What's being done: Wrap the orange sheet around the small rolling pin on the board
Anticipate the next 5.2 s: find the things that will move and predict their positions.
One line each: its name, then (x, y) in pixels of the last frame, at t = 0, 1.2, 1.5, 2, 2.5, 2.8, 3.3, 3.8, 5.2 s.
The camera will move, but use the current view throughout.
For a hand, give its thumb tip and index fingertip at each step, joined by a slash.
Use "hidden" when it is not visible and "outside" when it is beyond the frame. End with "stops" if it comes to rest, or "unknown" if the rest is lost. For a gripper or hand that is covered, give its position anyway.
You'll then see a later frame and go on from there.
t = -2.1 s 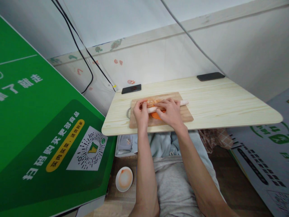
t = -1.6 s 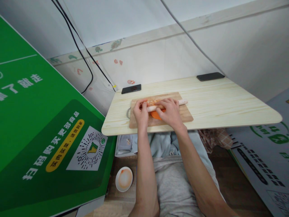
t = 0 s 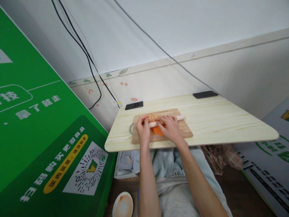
right hand: (158, 121)/(155, 123) (159, 123)/(154, 123) (159, 121)/(153, 121) (158, 123)/(152, 121) (153, 126)/(152, 120) (154, 128)/(152, 120) (155, 132)/(154, 122) (152, 127)/(152, 119) (155, 128)/(152, 121)

